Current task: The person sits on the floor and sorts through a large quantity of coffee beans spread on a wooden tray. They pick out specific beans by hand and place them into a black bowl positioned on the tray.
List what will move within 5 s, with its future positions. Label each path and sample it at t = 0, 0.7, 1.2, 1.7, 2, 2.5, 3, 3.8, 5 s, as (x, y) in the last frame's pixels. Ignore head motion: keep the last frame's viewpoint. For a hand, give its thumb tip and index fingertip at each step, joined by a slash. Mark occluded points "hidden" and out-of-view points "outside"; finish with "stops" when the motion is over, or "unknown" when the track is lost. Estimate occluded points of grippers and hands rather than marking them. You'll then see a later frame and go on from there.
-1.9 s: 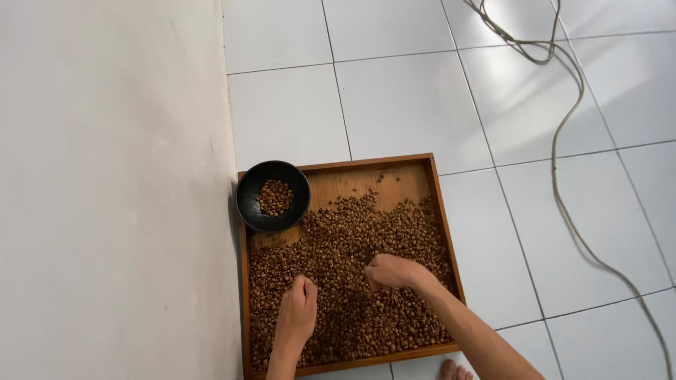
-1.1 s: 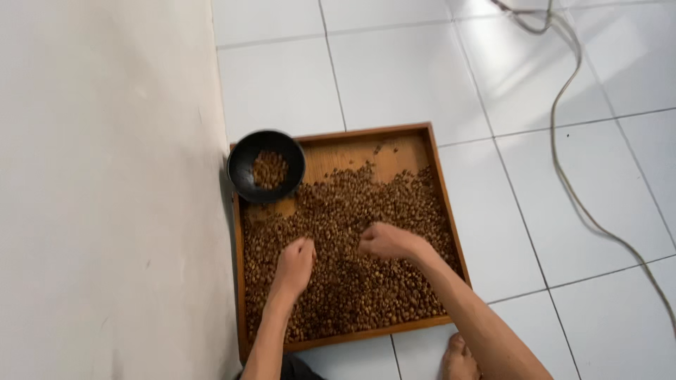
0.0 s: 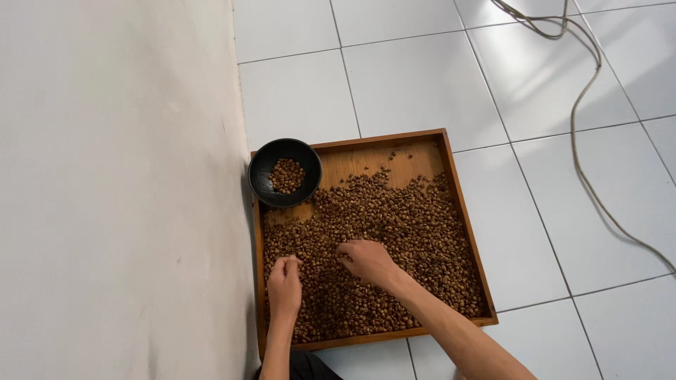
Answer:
left hand: (291, 257)/(302, 268) (311, 263)/(325, 261) (316, 254)/(330, 253) (284, 194)/(280, 188) (283, 212)/(271, 195) (274, 263)/(268, 236) (272, 265)/(269, 239) (305, 283)/(306, 251) (305, 274)/(314, 263)
right hand: (341, 260)/(340, 254) (353, 261)/(351, 260) (337, 257)/(333, 276) (372, 242)/(356, 254) (390, 239)/(375, 249) (455, 228)/(461, 209) (466, 234)/(468, 217) (465, 265)/(443, 237) (380, 249)/(372, 259)

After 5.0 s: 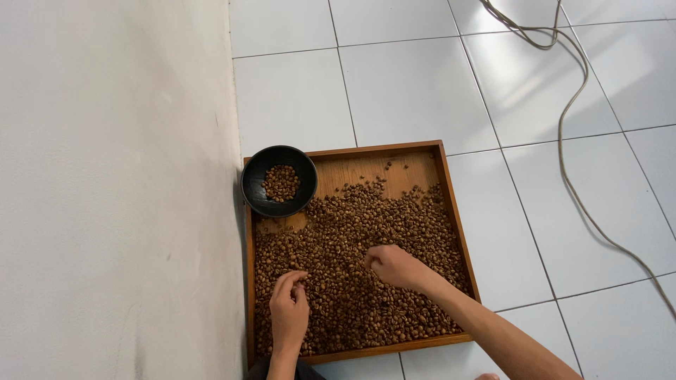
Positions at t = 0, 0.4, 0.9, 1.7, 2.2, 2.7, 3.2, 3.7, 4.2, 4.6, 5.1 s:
left hand: (298, 286)/(308, 274) (287, 293)/(294, 287) (323, 264)/(307, 252) (282, 284)/(286, 291) (342, 278)/(338, 264) (311, 269)/(317, 284) (293, 271)/(300, 263) (312, 271)/(322, 267) (271, 212)/(263, 202) (300, 268)/(286, 247) (349, 297)/(359, 281)
right hand: (376, 262)/(366, 271) (347, 245)/(347, 242) (377, 255)/(376, 262) (360, 270)/(362, 268) (378, 257)/(377, 271) (370, 267)/(365, 269) (360, 268)/(364, 271) (340, 266)/(317, 261) (382, 274)/(355, 268) (417, 253)/(404, 237) (428, 235)/(407, 206)

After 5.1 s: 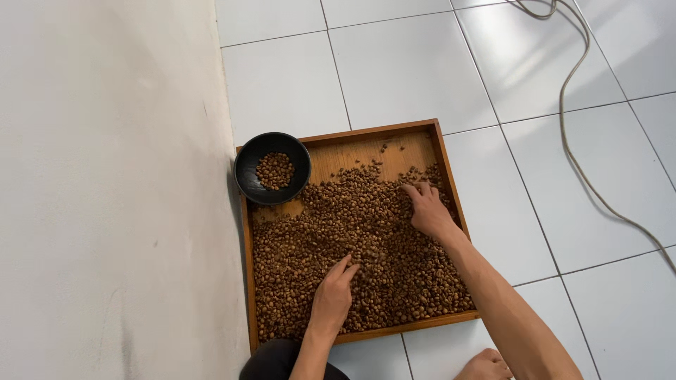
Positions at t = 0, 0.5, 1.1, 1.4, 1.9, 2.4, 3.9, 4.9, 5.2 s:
left hand: (346, 279)/(356, 264) (309, 272)/(306, 246) (293, 270)/(304, 258) (299, 270)/(311, 273) (335, 273)/(327, 273) (291, 264)/(307, 271) (326, 254)/(323, 251) (295, 256)/(306, 248) (309, 246)/(328, 248)
right hand: (424, 214)/(402, 186) (375, 256)/(354, 250) (362, 269)/(350, 261) (340, 281)/(328, 273) (382, 254)/(380, 246) (357, 237)/(346, 237) (374, 257)/(363, 260) (355, 249)/(353, 257) (333, 260)/(321, 264)

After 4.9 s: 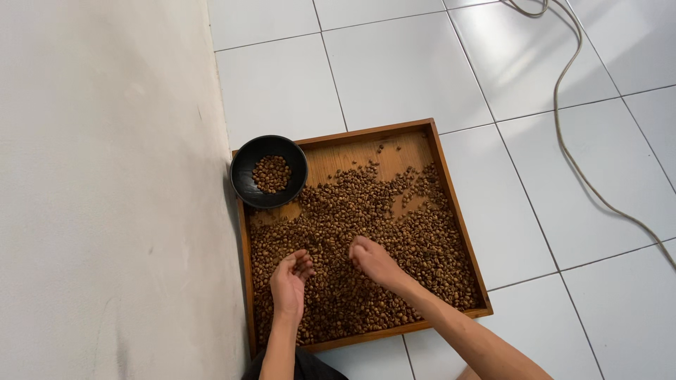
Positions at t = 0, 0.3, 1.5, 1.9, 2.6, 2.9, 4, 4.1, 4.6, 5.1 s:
left hand: (294, 260)/(305, 252) (308, 250)/(327, 251) (268, 207)/(277, 165) (354, 272)/(344, 246) (307, 255)/(314, 246) (312, 253)/(308, 240) (296, 267)/(288, 245) (264, 273)/(255, 258) (267, 273)/(264, 261) (368, 264)/(374, 257)
right hand: (355, 251)/(352, 259) (332, 263)/(321, 267) (394, 254)/(382, 258) (433, 262)/(416, 226) (350, 296)/(334, 287) (393, 252)/(383, 251) (335, 294)/(323, 274) (312, 318)/(288, 294) (339, 276)/(328, 253) (417, 235)/(406, 227)

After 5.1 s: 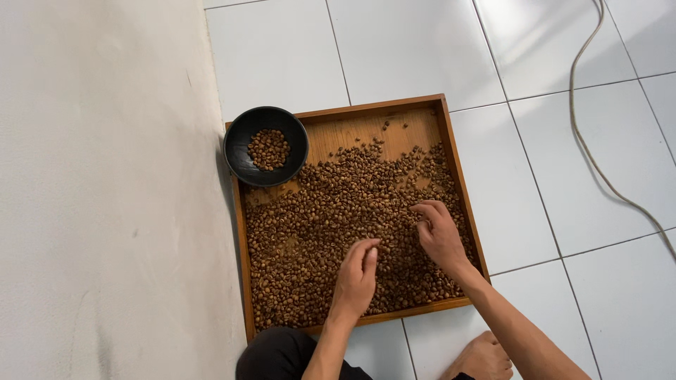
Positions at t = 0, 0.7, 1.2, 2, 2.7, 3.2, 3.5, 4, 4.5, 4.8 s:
left hand: (372, 248)/(378, 240) (319, 230)/(309, 207) (340, 236)/(342, 231) (340, 227)/(338, 211) (315, 212)/(321, 204) (295, 219)/(317, 218) (314, 220)/(326, 214) (334, 228)/(333, 219) (312, 215)/(325, 209) (304, 209)/(316, 204)
right hand: (423, 218)/(411, 209) (384, 214)/(372, 201) (385, 188)/(361, 169) (368, 207)/(356, 194) (351, 219)/(344, 221) (378, 207)/(365, 208) (373, 205)/(362, 208) (359, 213)/(354, 205) (364, 191)/(356, 193) (324, 211)/(310, 209)

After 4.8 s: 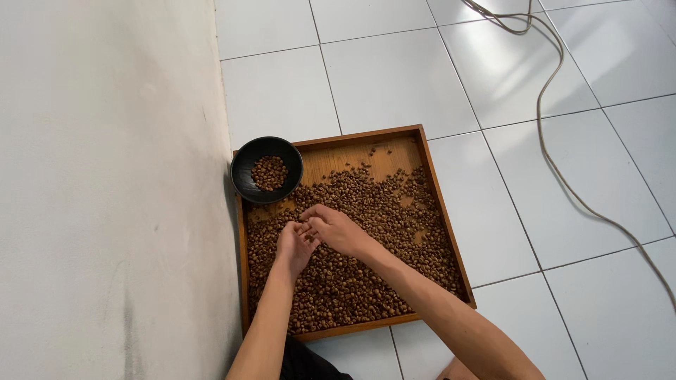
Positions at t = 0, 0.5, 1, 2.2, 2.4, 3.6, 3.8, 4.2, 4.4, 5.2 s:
left hand: (301, 225)/(312, 222) (282, 210)/(281, 196) (271, 231)/(282, 217) (318, 249)/(320, 243) (316, 247)/(324, 242) (315, 247)/(316, 246) (321, 252)/(319, 249) (281, 236)/(281, 246) (273, 240)/(274, 250) (321, 236)/(318, 232)
right hand: (313, 219)/(302, 219) (356, 220)/(344, 222) (381, 229)/(373, 221) (354, 241)/(355, 239) (376, 226)/(374, 226) (365, 220)/(355, 230) (363, 222)/(354, 231) (348, 231)/(343, 232) (343, 230)/(340, 224) (360, 224)/(351, 231)

